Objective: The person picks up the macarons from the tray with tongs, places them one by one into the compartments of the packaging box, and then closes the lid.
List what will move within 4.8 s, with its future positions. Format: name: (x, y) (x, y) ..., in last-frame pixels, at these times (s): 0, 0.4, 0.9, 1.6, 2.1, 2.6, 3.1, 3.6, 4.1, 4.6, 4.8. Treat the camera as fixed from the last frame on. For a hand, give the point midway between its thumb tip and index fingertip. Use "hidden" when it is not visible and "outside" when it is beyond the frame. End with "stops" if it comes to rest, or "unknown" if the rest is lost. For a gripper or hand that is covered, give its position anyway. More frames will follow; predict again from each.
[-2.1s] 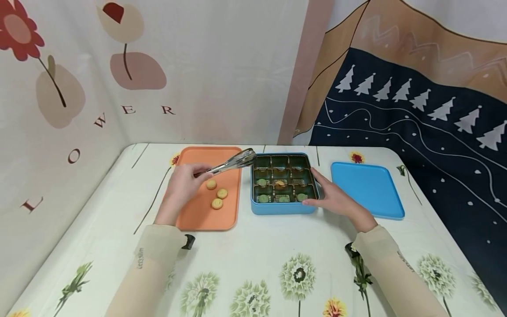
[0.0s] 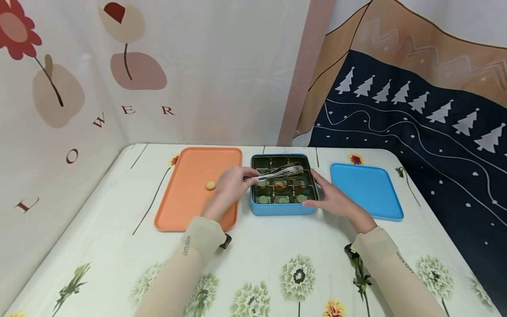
metal tongs: (273, 174) (276, 172) (258, 170) (207, 177) (190, 186) (187, 188) (187, 192) (189, 189) (193, 184) (198, 179) (200, 176)
yellow macaron: (298, 171) (299, 184) stops
yellow macaron: (210, 185) (210, 185) (210, 185) (210, 185) (210, 185) (210, 185) (211, 183) (211, 181) (217, 175) (221, 169) (223, 167)
left hand: (253, 177) (255, 178) (237, 175) (185, 184) (170, 192) (166, 196) (167, 200) (167, 198) (170, 192) (176, 186) (178, 184)

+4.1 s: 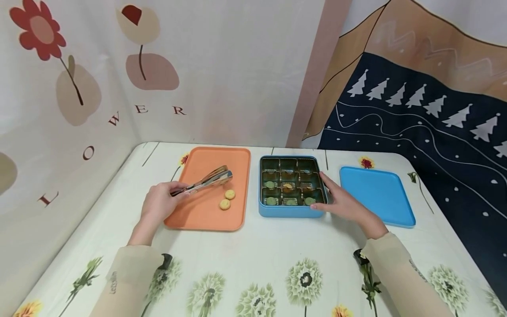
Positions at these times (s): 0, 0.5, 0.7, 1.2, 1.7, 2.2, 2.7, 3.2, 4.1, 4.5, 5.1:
metal tongs: (203, 183) (208, 178) (209, 176) (214, 172) (223, 167) (233, 164) (243, 163) (248, 164) (236, 167) (224, 172) (212, 180)
yellow macaron: (226, 175) (231, 169) (233, 167) (238, 163) (246, 158) (257, 156) (267, 155) (270, 159) (271, 171) stops
left hand: (180, 191) (186, 186) (188, 183) (192, 178) (201, 173) (213, 170) (223, 169) (228, 172) (218, 172) (203, 177) (192, 185)

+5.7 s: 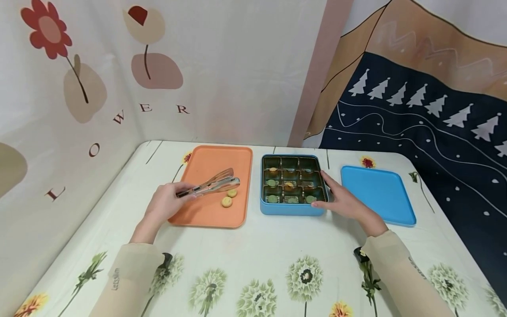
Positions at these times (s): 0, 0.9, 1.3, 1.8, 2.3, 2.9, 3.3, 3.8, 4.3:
metal tongs: (208, 187) (208, 191) (208, 186) (221, 174) (240, 168) (256, 165) (264, 165) (268, 165) (259, 167)
yellow macaron: (232, 192) (231, 185) (231, 179) (244, 167) (263, 160) (278, 157) (286, 159) (290, 168) (290, 168)
left hand: (188, 193) (188, 197) (188, 192) (201, 181) (222, 174) (238, 170) (246, 171) (248, 171) (241, 172)

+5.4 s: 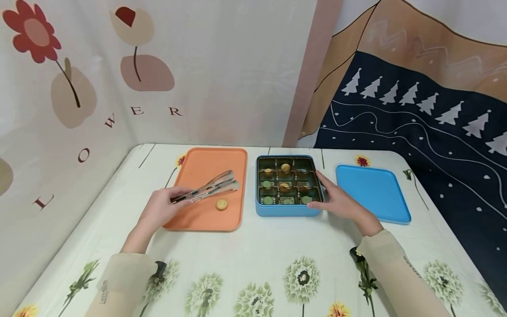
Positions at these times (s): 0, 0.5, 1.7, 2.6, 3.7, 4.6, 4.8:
metal tongs: (206, 190) (200, 203) (201, 197) (219, 183) (272, 162) (278, 162) (272, 159)
yellow macaron: (222, 204) (222, 204) (225, 190) (243, 174) (296, 157) (301, 172) (301, 172)
left hand: (186, 197) (181, 208) (180, 205) (199, 190) (252, 168) (259, 167) (251, 165)

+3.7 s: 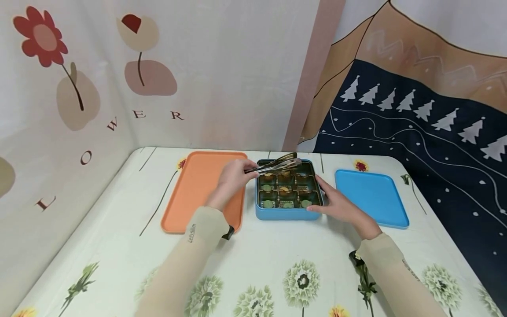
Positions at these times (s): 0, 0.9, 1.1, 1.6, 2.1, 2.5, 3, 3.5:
metal tongs: (273, 166) (279, 165) (272, 163) (247, 162) (220, 167) (196, 174) (183, 187) (182, 194)
yellow macaron: (295, 161) (300, 175) stops
left hand: (253, 171) (259, 170) (252, 168) (231, 170) (201, 173) (177, 182) (166, 196) (165, 192)

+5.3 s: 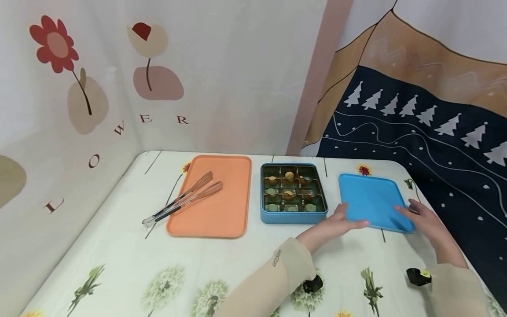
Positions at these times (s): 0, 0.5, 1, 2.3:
blue square box lid: (375, 202) (383, 206) (368, 185) hidden
left hand: (351, 210) (349, 206) (323, 186) unknown

